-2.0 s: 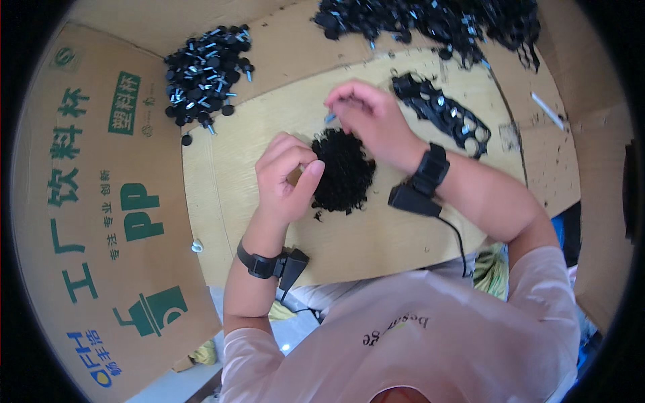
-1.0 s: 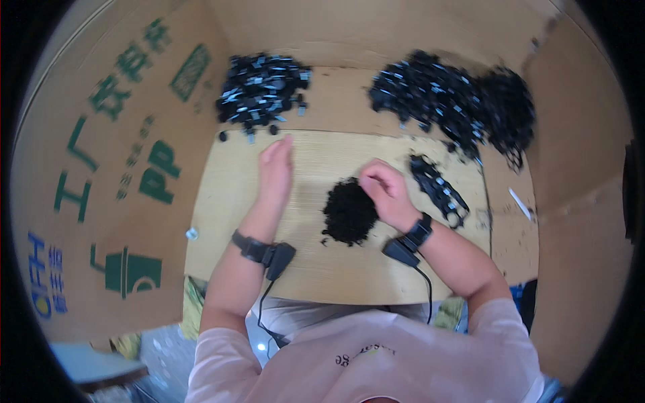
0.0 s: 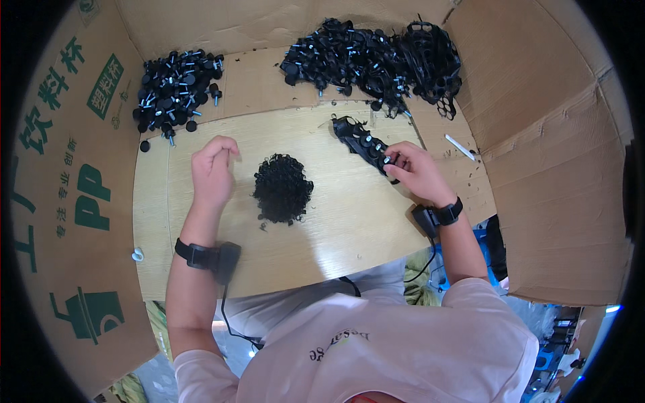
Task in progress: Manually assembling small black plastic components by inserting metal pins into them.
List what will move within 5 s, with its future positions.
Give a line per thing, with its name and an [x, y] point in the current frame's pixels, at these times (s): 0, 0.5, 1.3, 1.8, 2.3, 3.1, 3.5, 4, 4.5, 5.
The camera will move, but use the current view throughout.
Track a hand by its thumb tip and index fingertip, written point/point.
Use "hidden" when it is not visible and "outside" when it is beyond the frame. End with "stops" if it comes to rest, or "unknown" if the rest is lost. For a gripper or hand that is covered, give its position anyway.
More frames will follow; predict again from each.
black rubber foot with metal bolt: [388, 160] [390, 157] [392, 153] [413, 118] [329, 152] [316, 165] [314, 165] [309, 158] [304, 151] [282, 142]
left hand: [221, 144]/[231, 151] [358, 196]/[364, 195] [365, 184]/[363, 181] [387, 180]/[368, 201] unknown
right hand: [389, 167]/[393, 159] [384, 163]/[384, 149] [396, 139]/[395, 141] [424, 103]/[414, 109] [326, 125]/[323, 140] [309, 145]/[308, 156] [307, 146]/[306, 156] [301, 153]/[302, 154] [297, 157]/[294, 151] [285, 155]/[281, 135]

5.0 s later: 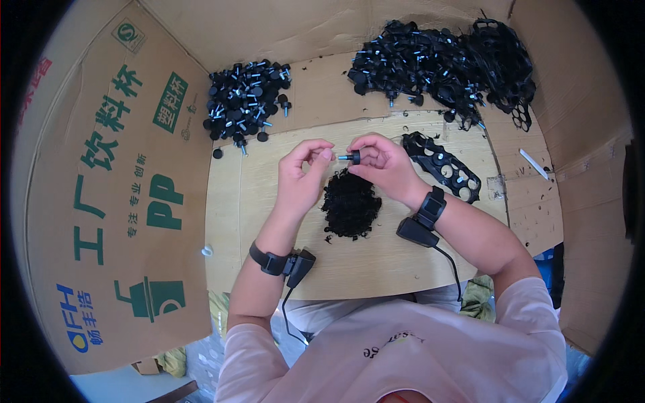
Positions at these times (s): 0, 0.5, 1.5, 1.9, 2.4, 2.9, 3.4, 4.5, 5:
left hand: [327, 151]/[328, 145] [335, 165]/[337, 155] [336, 165]/[336, 155] [337, 166]/[338, 155] [334, 163]/[338, 156] [337, 165]/[339, 157] [337, 168]/[339, 158] stops

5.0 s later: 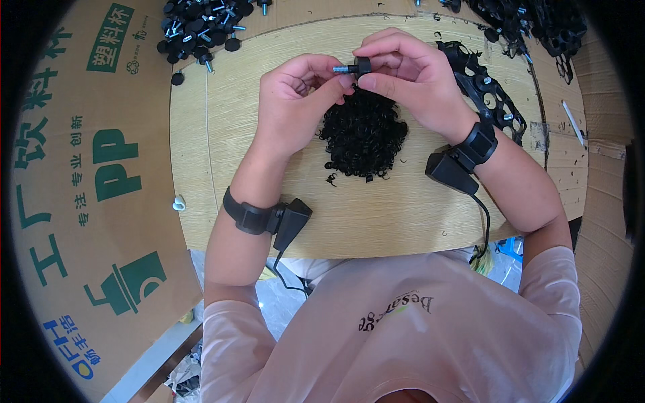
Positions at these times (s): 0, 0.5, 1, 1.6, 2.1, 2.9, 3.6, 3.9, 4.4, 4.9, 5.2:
black rubber foot with metal bolt: [356, 68] [359, 73] [359, 60] [357, 77] [369, 59] [358, 69] [370, 69] [369, 61] [366, 61] [363, 65] [357, 80]
left hand: [348, 82]/[346, 68] [348, 80]/[349, 69] [341, 74]/[336, 65] [341, 74]/[337, 66] [340, 83]/[343, 73] [348, 78]/[346, 72] [181, 67]/[186, 59] [308, 68]/[320, 70] [346, 80]/[346, 64] [349, 82]/[346, 68] [328, 63]/[324, 57]
right hand: [367, 83]/[359, 53] [371, 83]/[353, 56] [364, 74]/[358, 52] [369, 88]/[355, 62] [375, 71]/[365, 48] [368, 87]/[359, 54] [371, 84]/[375, 59] [375, 77]/[375, 49] [374, 83]/[373, 49] [373, 79]/[366, 49] [366, 84]/[354, 66]

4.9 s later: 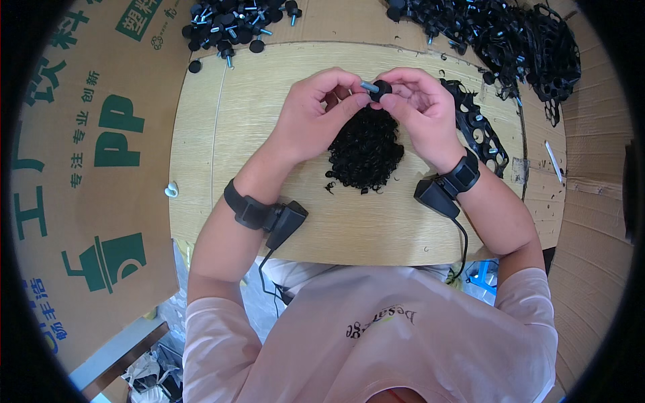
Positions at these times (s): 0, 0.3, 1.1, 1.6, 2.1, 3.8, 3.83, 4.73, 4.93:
black rubber foot with metal bolt: [377, 90] [369, 101] [403, 58] [405, 54] [393, 61] hidden hidden hidden hidden
left hand: [361, 102]/[361, 89] [347, 81]/[345, 75] [349, 87]/[347, 84] [368, 118]/[368, 113] [366, 141]/[370, 134] [281, 84]/[279, 87] [282, 86]/[282, 91] [449, 180]/[469, 156] [448, 178]/[468, 157]
right hand: [384, 103]/[382, 76] [377, 106]/[368, 88] [416, 61]/[409, 51] [417, 57]/[412, 50] [403, 65]/[399, 56] [508, 104]/[503, 97] [507, 112]/[502, 105] [489, 156]/[487, 149] [488, 155]/[486, 148]

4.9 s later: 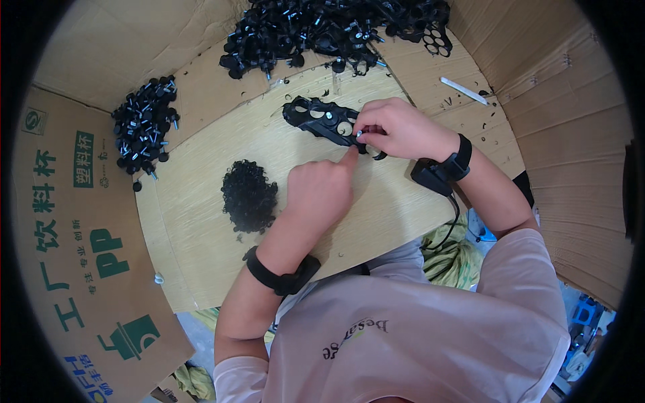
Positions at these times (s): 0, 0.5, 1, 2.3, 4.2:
black rubber foot with metal bolt: [360, 134] [408, 48] [271, 127] [209, 163] [213, 158]
left hand: [337, 183]/[351, 151] [341, 179]/[354, 146] [203, 152]/[212, 184] [215, 172]/[210, 159] [213, 161]/[214, 153]
right hand: [365, 138]/[362, 133] [410, 45]/[403, 49] [275, 125]/[274, 116] [225, 165]/[214, 151] [224, 165]/[224, 148]

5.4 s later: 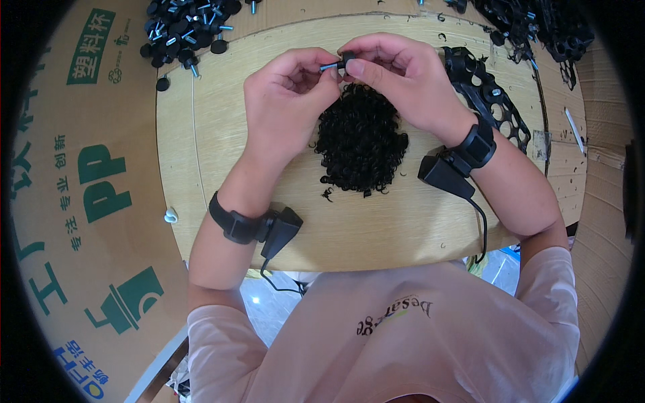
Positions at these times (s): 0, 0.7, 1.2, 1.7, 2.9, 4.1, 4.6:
black rubber foot with metal bolt: [341, 63] [341, 63] [349, 63] [352, 53] [342, 58] [339, 60] [343, 54]
left hand: [336, 74]/[336, 59] [337, 72]/[335, 62] [339, 74]/[340, 61] [329, 65]/[329, 57] [328, 64]/[331, 50] [334, 72]/[332, 57] [329, 67]/[335, 57]
right hand: [352, 68]/[343, 56] [351, 66]/[342, 53] [359, 62]/[344, 50] [357, 61]/[352, 45] [354, 75]/[340, 42] [352, 73]/[337, 47] [357, 62]/[342, 41]

